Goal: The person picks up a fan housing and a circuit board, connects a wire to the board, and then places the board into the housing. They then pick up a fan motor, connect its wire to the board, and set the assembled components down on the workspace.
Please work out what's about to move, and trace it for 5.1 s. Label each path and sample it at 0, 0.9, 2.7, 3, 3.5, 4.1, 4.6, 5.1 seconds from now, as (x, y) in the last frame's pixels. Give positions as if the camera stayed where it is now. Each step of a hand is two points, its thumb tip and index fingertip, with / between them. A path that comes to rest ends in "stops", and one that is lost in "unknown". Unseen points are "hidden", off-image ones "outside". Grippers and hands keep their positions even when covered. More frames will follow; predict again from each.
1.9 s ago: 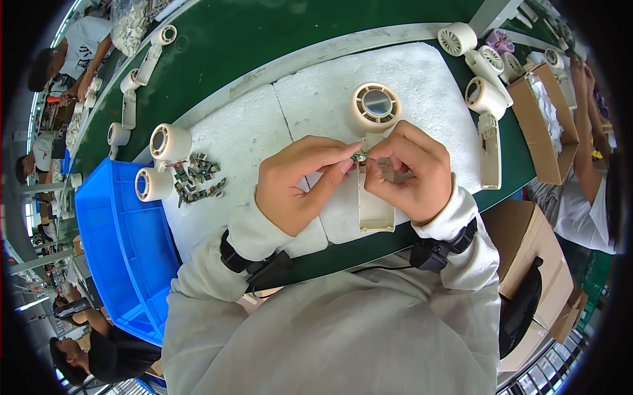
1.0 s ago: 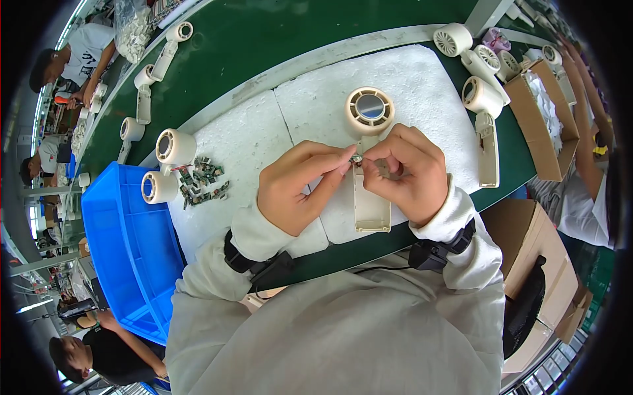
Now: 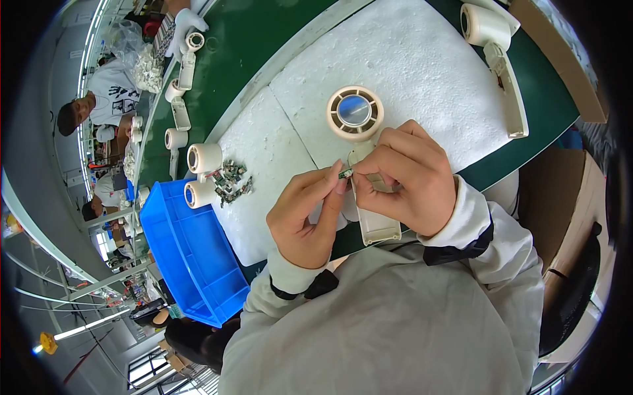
cream handheld fan housing: (363, 153) (420, 159) outside outside outside outside outside hidden
small green circuit board: (345, 174) (430, 183) hidden hidden outside outside outside hidden
cream handheld fan housing: hidden hidden (242, 46) (294, 8) (356, 85) (356, 100) (372, 128) (376, 131)
left hand: (339, 190)/(339, 165) (369, 177)/(359, 106) (231, 50)/(236, 40) (252, 26)/(270, 12) (329, 128)/(332, 96) (343, 121)/(325, 118) (346, 160)/(336, 158) (273, 167)/(266, 161)
right hand: (366, 180)/(366, 176) (373, 147)/(373, 136) unknown

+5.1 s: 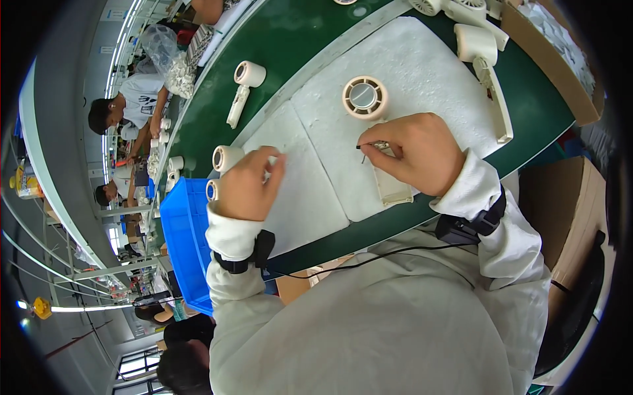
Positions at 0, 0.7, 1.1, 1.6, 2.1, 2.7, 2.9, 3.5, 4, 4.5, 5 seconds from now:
cream handheld fan housing: (379, 141) (388, 133) (387, 135) (392, 134) (387, 133) (396, 137) (396, 136) (395, 138) (389, 146) (389, 149) (387, 136)
small green circuit board: hidden (290, 160) (349, 138) (364, 145) (357, 139) (368, 145) (367, 145) (368, 151) (369, 160) (371, 165) (365, 141)
left hand: (289, 170)/(283, 165) (293, 173)/(296, 155) (331, 143)/(347, 133) (355, 151)/(362, 130) (356, 149)/(358, 127) (359, 155)/(369, 132) (357, 156)/(366, 133) (359, 161)/(368, 138) (359, 167)/(372, 147) (362, 172)/(374, 152) (356, 149)/(368, 130)
right hand: (373, 152)/(369, 145) (380, 145)/(377, 135) (380, 147)/(376, 137) (385, 147)/(380, 139) (377, 142)/(373, 132) (390, 152)/(383, 141) (389, 152)/(383, 141) (390, 154)/(383, 143) (386, 164)/(382, 149) (386, 169)/(383, 153) (385, 171)/(370, 157)

